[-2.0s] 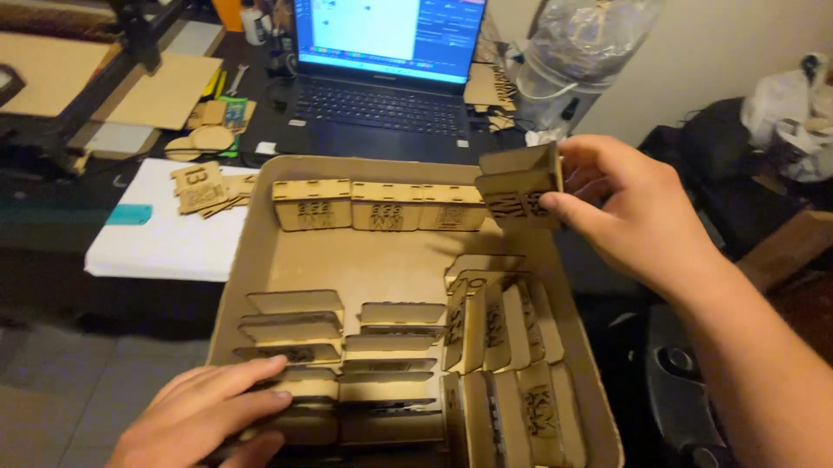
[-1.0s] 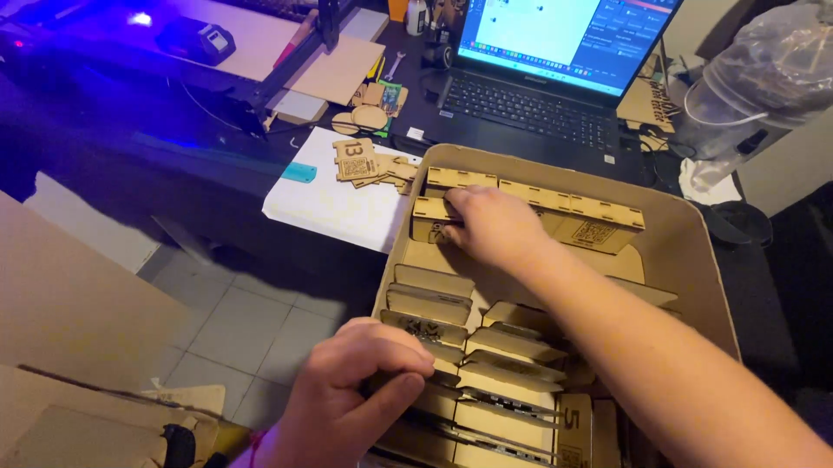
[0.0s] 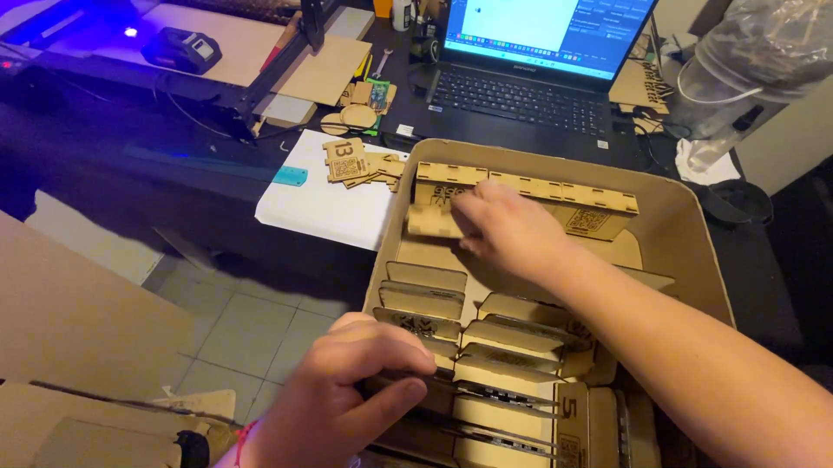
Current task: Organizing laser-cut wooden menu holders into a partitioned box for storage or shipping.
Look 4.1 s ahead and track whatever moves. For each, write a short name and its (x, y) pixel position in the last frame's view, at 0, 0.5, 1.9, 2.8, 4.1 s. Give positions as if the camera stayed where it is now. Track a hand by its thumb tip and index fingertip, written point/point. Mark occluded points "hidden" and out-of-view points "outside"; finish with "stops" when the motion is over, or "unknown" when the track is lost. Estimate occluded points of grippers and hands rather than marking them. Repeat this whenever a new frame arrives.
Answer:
wooden QR menu holder: (440, 221) (453, 235) hidden (459, 220) (459, 220)
wooden QR menu holder: (418, 325) (418, 325) (418, 325) (418, 325) (434, 320)
wooden holder numbered 4: (423, 289) (423, 289) (470, 236) (432, 271) (432, 271)
wooden holder numbered 7: (521, 312) (521, 312) (521, 312) (536, 282) (536, 298)
left hand: (425, 384)/(430, 373) (426, 381)/(430, 373) (459, 208)/(451, 214) (479, 249)/(485, 233) (398, 327)/(372, 346)
right hand: (464, 245)/(459, 213) (464, 252)/(476, 211) (537, 239)/(529, 212) (586, 260)/(569, 276) outside/(623, 423)

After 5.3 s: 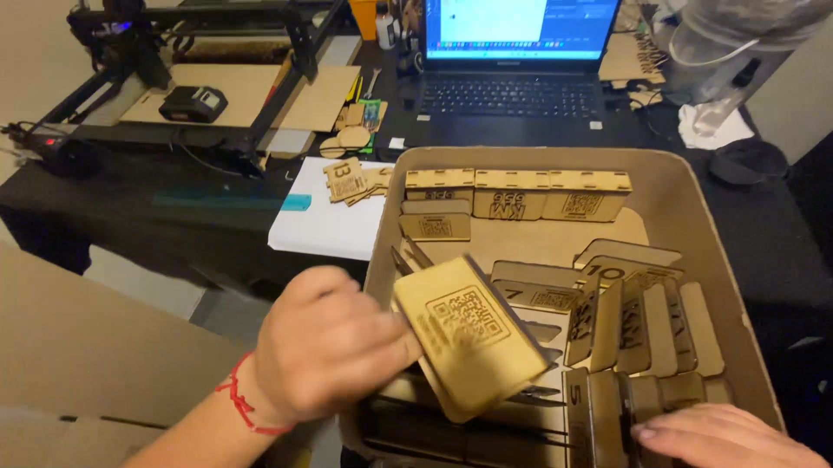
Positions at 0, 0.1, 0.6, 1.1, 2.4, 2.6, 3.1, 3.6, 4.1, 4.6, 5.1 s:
wooden QR menu holder: (436, 221) (436, 221) (436, 221) (436, 221) hidden hidden hidden hidden hidden hidden (450, 187)
wooden QR menu holder: (466, 335) (502, 345) (508, 321) (531, 173) (431, 211) (427, 211) (442, 211) (439, 228) (419, 230) (423, 243) (415, 256)
left hand: (395, 359)/(415, 342) (435, 345)/(441, 334) (482, 364)/(460, 366) (402, 401)/(401, 399) (371, 383)/(385, 392) (377, 380)/(389, 387) (433, 184)/(438, 190) (433, 219)/(420, 220) (434, 193)/(435, 176) (438, 188)/(435, 171) (422, 206)/(425, 202)
right hand: outside/(648, 434) outside/(641, 389) (546, 387)/(519, 350) (576, 222)/(553, 172) (471, 210)/(460, 202) (456, 212)/(465, 207) (510, 250)/(503, 216) (471, 271)/(442, 244) (470, 240)/(453, 215) (458, 252)/(450, 245) (458, 256)/(452, 254)

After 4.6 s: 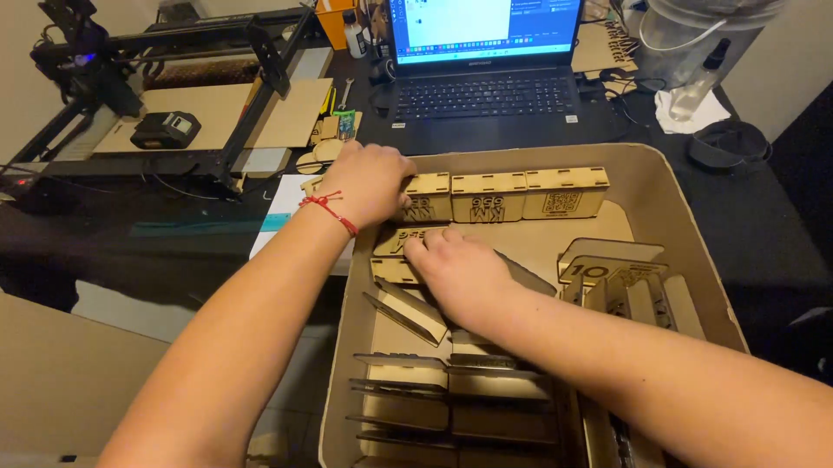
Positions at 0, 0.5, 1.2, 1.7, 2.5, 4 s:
wooden QR menu holder: (401, 255) (396, 267) (397, 259) (399, 266) (408, 259) (407, 276)
wooden QR menu holder: (488, 196) (488, 196) (488, 196) (488, 196) (488, 196) (505, 196)
left hand: (408, 199)/(404, 181) (386, 222)/(389, 217) (404, 195)/(398, 181) (401, 220)/(405, 195) (405, 189)/(405, 181) (479, 206)/(473, 182)
right hand: (433, 262)/(424, 257) (434, 267)/(427, 265) (436, 269)/(428, 263) (438, 268)/(428, 263) (446, 290)/(430, 247) (446, 273)/(446, 274)

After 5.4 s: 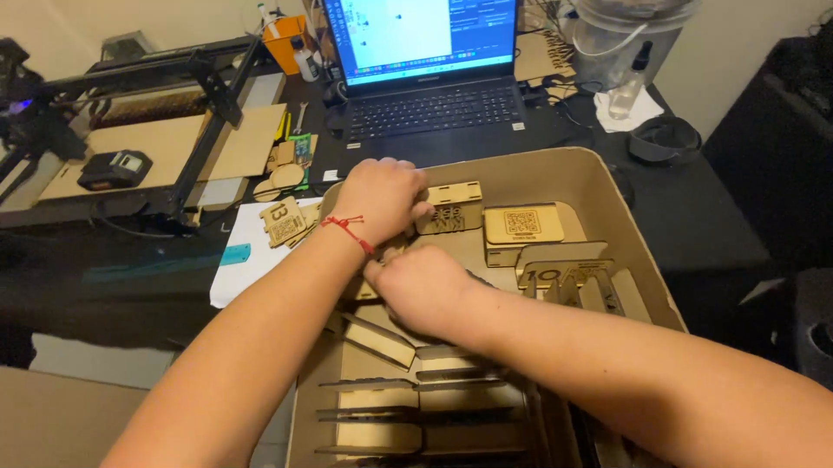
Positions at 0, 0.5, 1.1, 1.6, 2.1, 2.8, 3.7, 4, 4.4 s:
wooden QR menu holder: (366, 283) (367, 254) (378, 256) (397, 250) (392, 245) (393, 242) (363, 251) stops
wooden QR menu holder: (523, 230) (523, 230) (523, 230) (496, 238) (510, 219) (516, 201) (525, 191) stops
left hand: (425, 210)/(416, 191) (348, 243)/(349, 229) (355, 257)/(356, 243) (395, 243)/(386, 227) (382, 251)/(379, 231) (402, 285)/(399, 267) (333, 333)/(329, 337) (342, 329)/(326, 337) (407, 362)/(396, 368)
right hand: (392, 293)/(387, 281) (389, 254)/(382, 229) (401, 268)/(390, 232) (507, 275)/(499, 222) (516, 212)/(508, 198) (530, 194)/(526, 180) (625, 396)/(589, 349) (603, 410)/(569, 364) (505, 369)/(509, 359)

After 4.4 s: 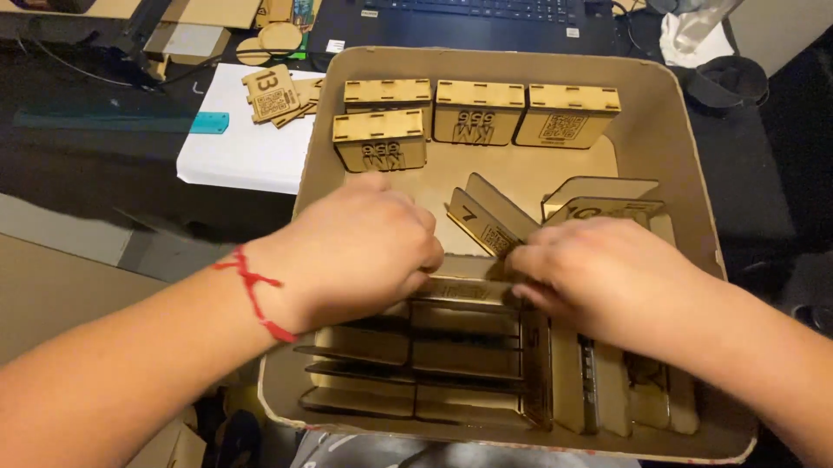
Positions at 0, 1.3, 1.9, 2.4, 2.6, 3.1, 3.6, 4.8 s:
wooden QR menu holder: (380, 140) (380, 140) (394, 138) (399, 135) (406, 128) (381, 134) stops
wooden QR menu holder: (469, 282) (513, 150) (487, 137) (473, 132) (469, 134) stops
wooden QR menu holder: (466, 322) (466, 322) (466, 322) (466, 322) (466, 322) (468, 298) (492, 218) (526, 32)
left hand: (420, 271)/(404, 276) (452, 138)/(425, 179) (374, 121)/(380, 115) (371, 113)/(375, 111) (396, 160)/(389, 145) (425, 281)/(394, 289) (440, 234)/(432, 238) (446, 137)/(500, 128)
right hand: (524, 296)/(528, 287) (566, 214)/(585, 133) (519, 142)/(529, 121) (521, 134)/(513, 133) (517, 134)/(508, 132) (546, 240)/(548, 201) (550, 259)/(578, 240) (530, 158)/outside

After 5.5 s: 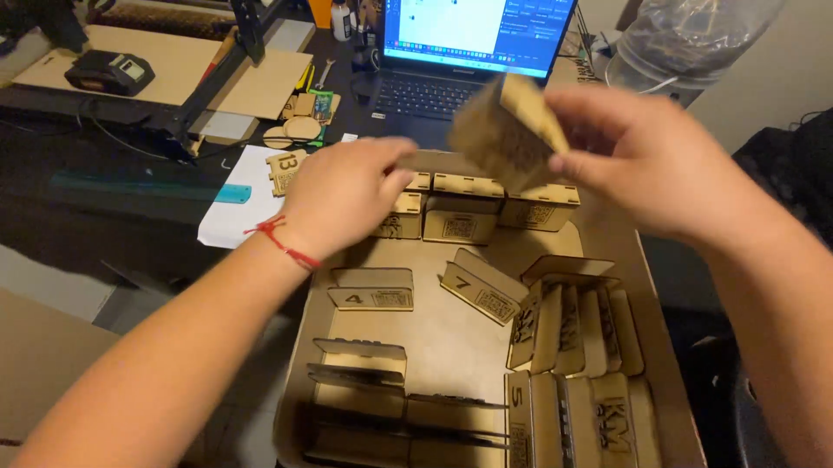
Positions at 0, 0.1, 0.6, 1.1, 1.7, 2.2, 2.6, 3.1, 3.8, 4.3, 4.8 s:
wooden QR menu holder: (509, 133) (504, 169) (458, 216) (450, 215) (438, 214) (455, 213) stops
wooden QR menu holder: (358, 360) (358, 360) (358, 360) (358, 360) (358, 360) (358, 360) (380, 355) (373, 346) (471, 306) (525, 325) (530, 328)
left hand: (405, 174)/(415, 157) (388, 192)/(393, 175) (383, 220)/(384, 204) (367, 287)/(374, 257) (367, 298)/(368, 283) (364, 322)/(362, 321) (354, 348)/(350, 350) (352, 306)/(358, 322) (441, 249)/(456, 271) (460, 399)/(455, 280) (456, 314)/(445, 309)
right hand: (558, 169)/(523, 103) (545, 194)/(514, 146) (492, 224)/(475, 201) (468, 212)/(464, 211) (455, 213)/(440, 209) (479, 225)/(474, 182) (529, 379)/(502, 329) (521, 387)/(497, 346) (493, 353)/(453, 326) (549, 356)/(564, 299) (527, 366)/(550, 285)

